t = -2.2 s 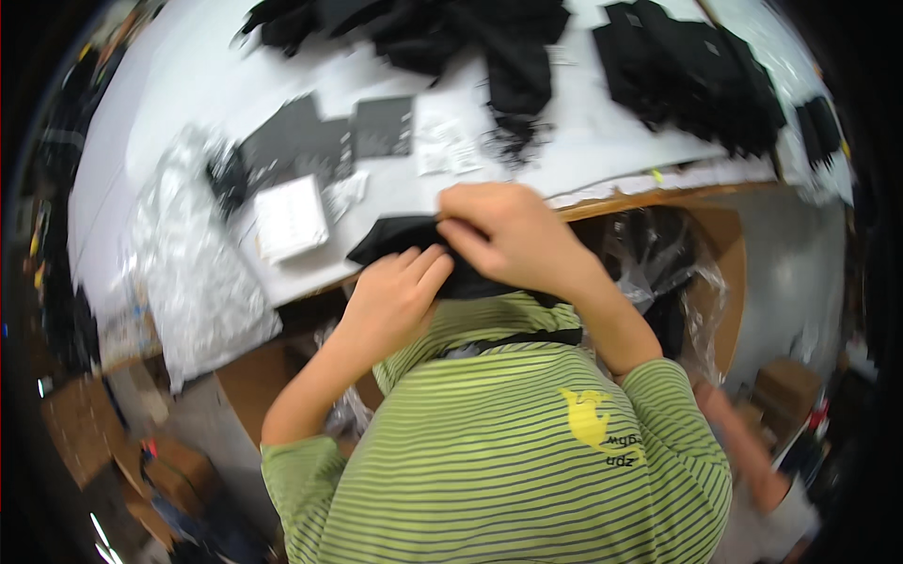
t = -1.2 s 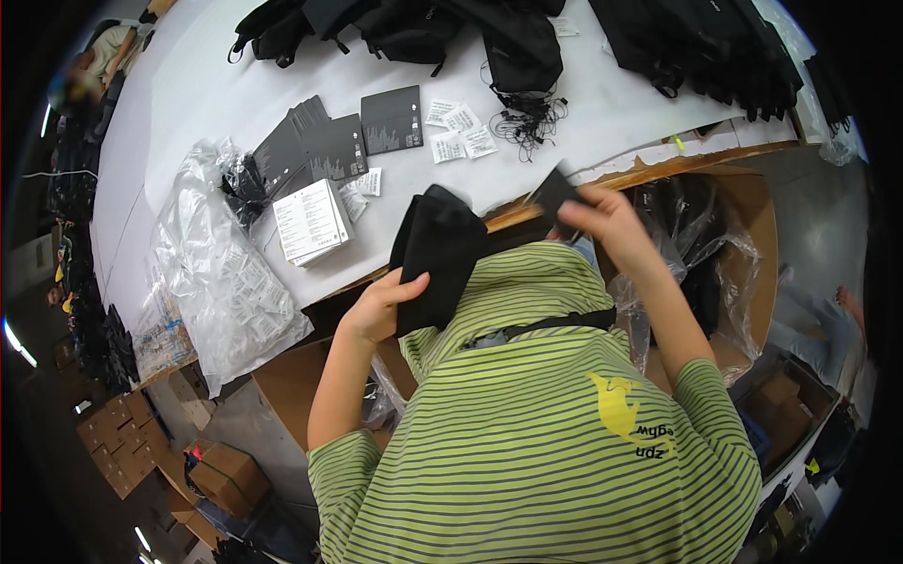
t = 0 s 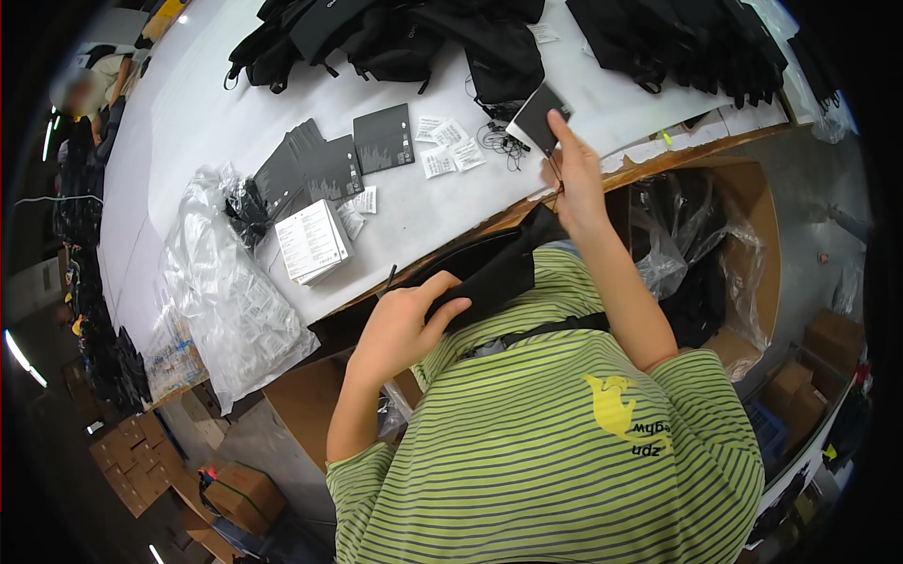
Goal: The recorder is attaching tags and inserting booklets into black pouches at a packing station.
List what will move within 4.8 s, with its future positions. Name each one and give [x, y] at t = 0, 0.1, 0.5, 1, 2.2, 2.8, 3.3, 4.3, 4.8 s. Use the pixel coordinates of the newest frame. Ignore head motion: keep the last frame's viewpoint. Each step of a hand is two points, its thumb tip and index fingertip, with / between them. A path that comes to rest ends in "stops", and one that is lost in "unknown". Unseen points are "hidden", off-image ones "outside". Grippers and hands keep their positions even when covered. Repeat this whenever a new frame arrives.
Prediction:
black zippered pouch: [483, 274] [474, 271] [470, 268] [469, 263] [493, 250] [397, 210] [423, 250] [411, 254] [383, 236]
small white desiccant packet: [437, 161] [437, 161] [437, 161] [437, 161] [424, 204] hidden hidden hidden hidden
left hand: [464, 306]/[452, 290] [457, 301]/[445, 285] [458, 302]/[446, 285] [463, 295]/[449, 281] [461, 202]/[450, 186] [391, 210]/[391, 182] [452, 232]/[452, 212] [429, 218]/[429, 190] [379, 204]/[397, 188]
right hand: [550, 118]/[545, 147] [557, 109]/[557, 147] [555, 114]/[537, 144] [538, 127]/[536, 157] [549, 261]/[551, 245] [483, 216]/[493, 213] [478, 156]/[475, 146] [481, 187]/[475, 179] [475, 297]/[471, 289]

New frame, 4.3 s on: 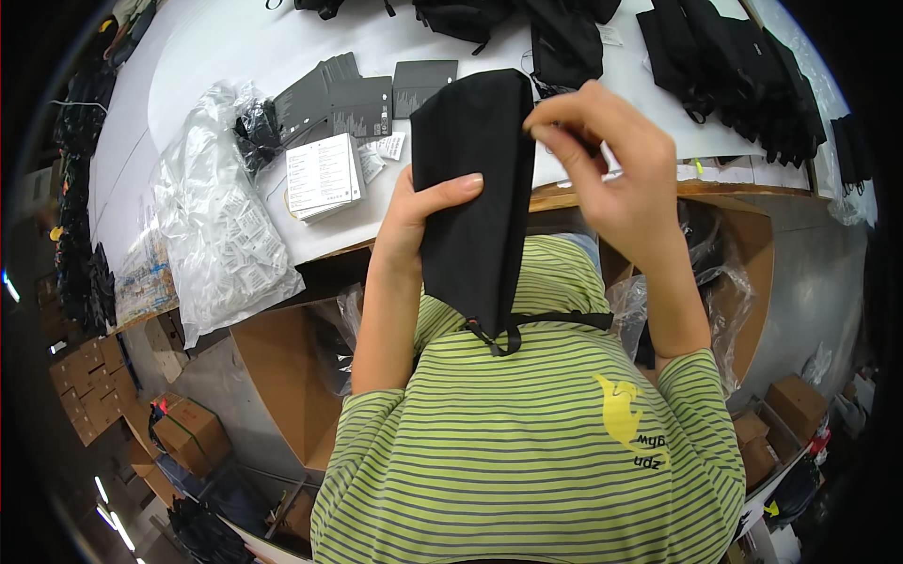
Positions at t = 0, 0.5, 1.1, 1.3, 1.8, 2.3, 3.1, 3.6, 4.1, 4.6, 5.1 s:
black zippered pouch: [474, 195] [430, 174] [438, 146] [448, 172] [479, 158] [766, 71] [747, 52] stops
black tag booklet with white inside: [323, 172] [323, 172] [323, 172] [323, 172] [323, 172] [323, 172] [325, 168] [326, 166] [313, 164] [394, 135] [391, 157]
black tag string: hidden hidden hidden hidden hidden hidden hidden hidden hidden [495, 106] [495, 154]
left hand: [469, 172]/[471, 146] [412, 148]/[435, 136] [397, 159]/[403, 139] [436, 199]/[374, 141] [390, 159]/[367, 132] [326, 177]/[283, 165] unknown
right hand: [540, 154]/[539, 143] [500, 265]/[499, 256] [500, 202]/[454, 159] [540, 200]/[509, 138] [574, 162]/[548, 115] [759, 67]/[782, 71] [554, 152]/[556, 145] [581, 21]/[587, 26] outside [496, 70]/[486, 46] [483, 99]/[475, 86]

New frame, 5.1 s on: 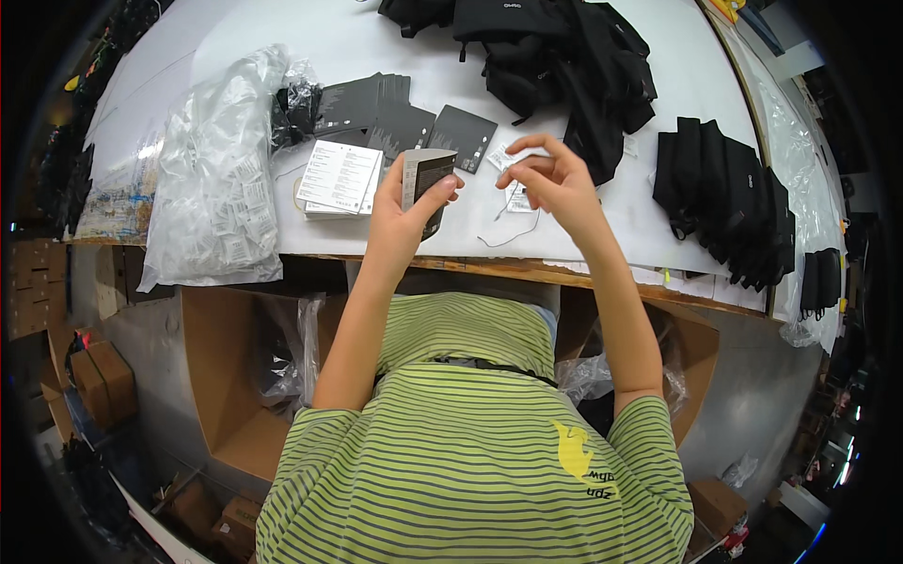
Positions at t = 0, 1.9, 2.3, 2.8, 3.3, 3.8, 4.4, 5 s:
black zippered pouch: [521, 86] [521, 86] [521, 86] [521, 86] [509, 86] [566, 162] [541, 165] [548, 169]
black tag booklet with white inside: [429, 189] [479, 233] [474, 270] [536, 184] [587, 239] [546, 234] [496, 230] [541, 231]
black tag string: [508, 219] [509, 193] [520, 200] [532, 207] [576, 196] hidden hidden [531, 214]
left hand: [451, 177]/[446, 163] [491, 236]/[478, 228] [466, 230]/[468, 235] [524, 122]/[526, 123] [539, 70]/[524, 57] [523, 196]/[532, 184] [494, 210]/[491, 204] [499, 208]/[499, 204]
right hand: [516, 169]/[513, 156] [504, 225]/[514, 218] [484, 245]/[488, 235] [540, 180]/[540, 186] [584, 209]/[582, 213] [542, 208]/[542, 207] [512, 227]/[517, 217] [560, 230]/[564, 222]

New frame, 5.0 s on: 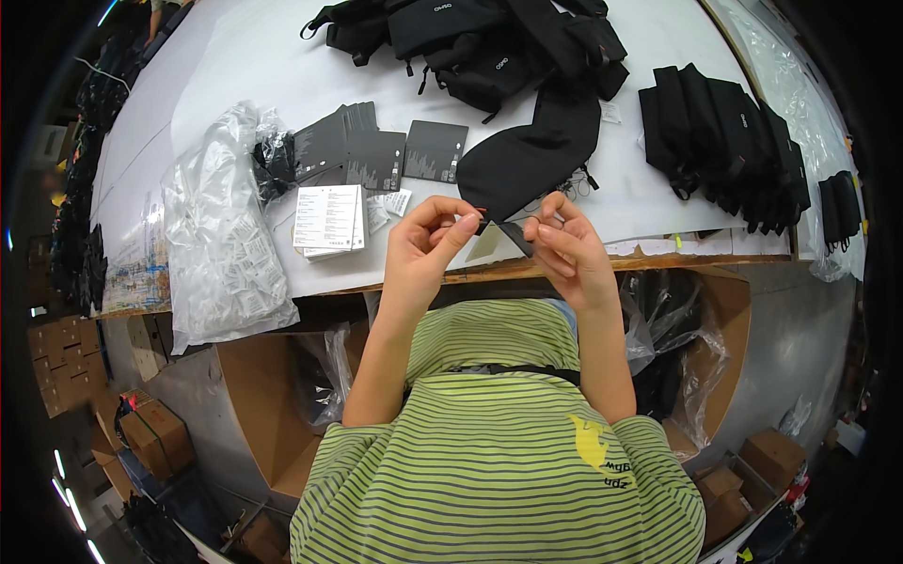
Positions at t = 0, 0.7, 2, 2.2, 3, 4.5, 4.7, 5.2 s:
black zippered pouch: [511, 169] [501, 176] [499, 171] [514, 177] [490, 217] [419, 318] [417, 309] [450, 314]
black tag booklet with white inside: [516, 237] hidden [513, 245] [538, 265] [585, 318] [578, 293] [575, 266] [566, 187]
black tag string: [505, 220] hidden [520, 214] hidden hidden hidden hidden [544, 246]
left hand: [470, 223]/[471, 217] [509, 223]/[505, 228] [496, 235]/[493, 236] [514, 253]/[507, 252] [446, 240]/[460, 235] [402, 342]/[395, 329] [399, 332]/[388, 319] [424, 353]/[416, 336]
right hand: [539, 229]/[542, 219] [542, 213]/[540, 202] [548, 209]/[539, 209] [545, 218]/[535, 229] [522, 244]/[528, 239] [568, 285]/[575, 281] [584, 246]/[569, 236] [581, 190]/[568, 204]

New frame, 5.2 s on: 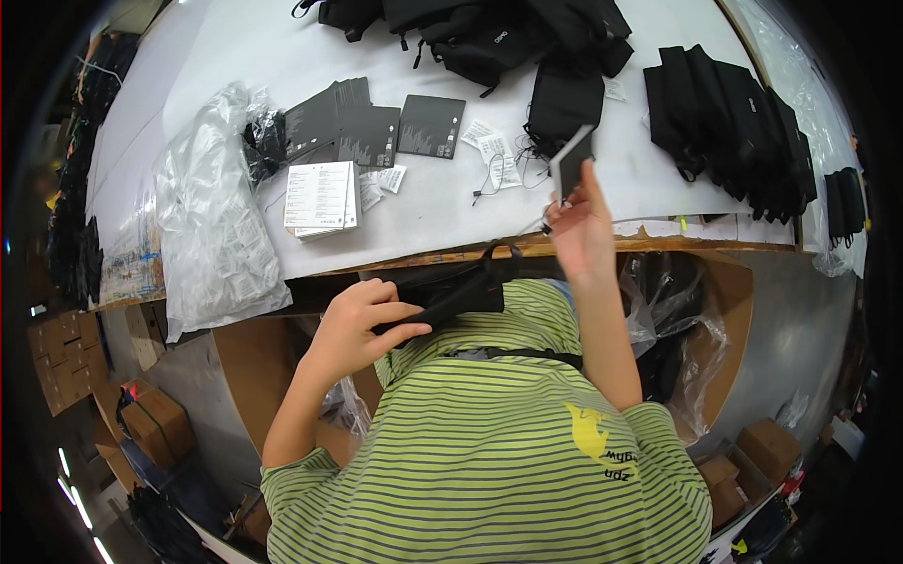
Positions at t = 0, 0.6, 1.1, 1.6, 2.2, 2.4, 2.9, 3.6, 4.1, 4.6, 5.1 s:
black zippered pouch: [449, 292] [462, 291] [481, 294] [468, 279] [485, 226] [450, 196] [429, 194] [435, 205] [429, 208] [410, 218] [463, 231]
black tag booklet with white inside: [571, 162] [498, 181] hidden hidden hidden hidden hidden hidden hidden hidden hidden
left hand: [421, 332]/[413, 314] [435, 331]/[430, 312] [462, 303]/[450, 286] [404, 177]/[390, 175] [455, 219]/[450, 193] [400, 211]/[362, 163] [403, 198]/[415, 175] [406, 214]/[431, 189] [402, 213]/[428, 191] [354, 212]/[387, 180] [448, 217]/[455, 207]
right hand: [587, 167]/[573, 180] [518, 170]/[513, 202] [487, 283]/[498, 268] [503, 313]/[522, 299] [514, 266]/[518, 248] [497, 257]/[502, 235] [475, 262]/[487, 220] [473, 268]/[468, 215] [467, 269]/[445, 205] [505, 218]/[512, 208] [507, 198]/[509, 171]

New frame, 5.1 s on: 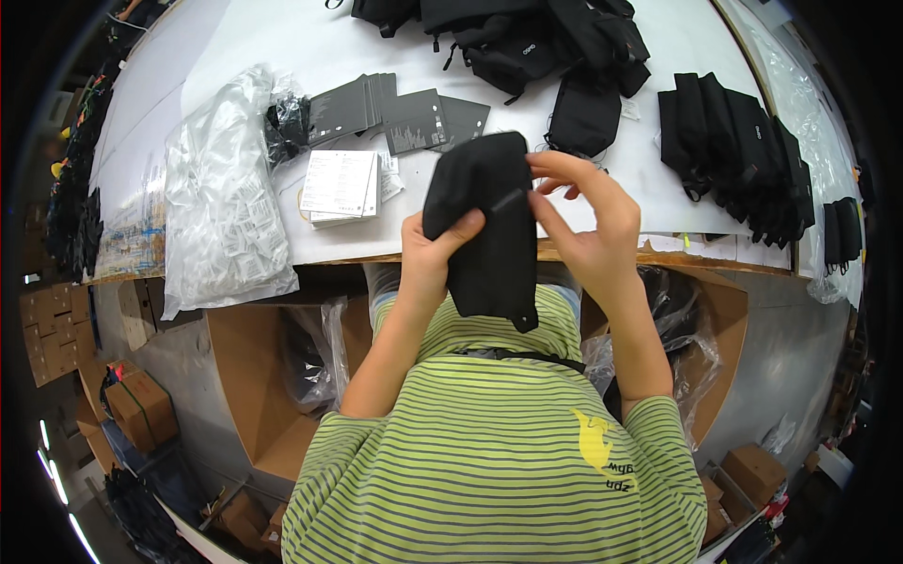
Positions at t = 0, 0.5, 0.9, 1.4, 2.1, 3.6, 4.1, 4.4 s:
black zippered pouch: [488, 226] [446, 203] [433, 187] [489, 233] [529, 233] hidden hidden hidden
black tag booklet with white inside: [340, 182] [340, 182] [340, 182] [340, 182] [340, 182] [366, 213] [428, 225] [444, 223]
black tag string: [510, 180] [510, 180] [510, 180] [510, 180] [510, 180] [510, 180] [496, 195] [486, 206]
left hand: [474, 212]/[479, 204] [414, 170]/[449, 170] [390, 164]/[421, 156] [442, 238]/[404, 169] [444, 204]/[450, 197] [359, 210]/[348, 203] [420, 220]/[403, 205] [464, 230]/[445, 205]
right hand: [535, 197]/[540, 171] [514, 273]/[503, 263] [529, 251]/[517, 211] [541, 243]/[543, 190] [605, 225]/[599, 200] [524, 207]/[529, 202] [500, 210]/[503, 203] [485, 219]/[488, 214]

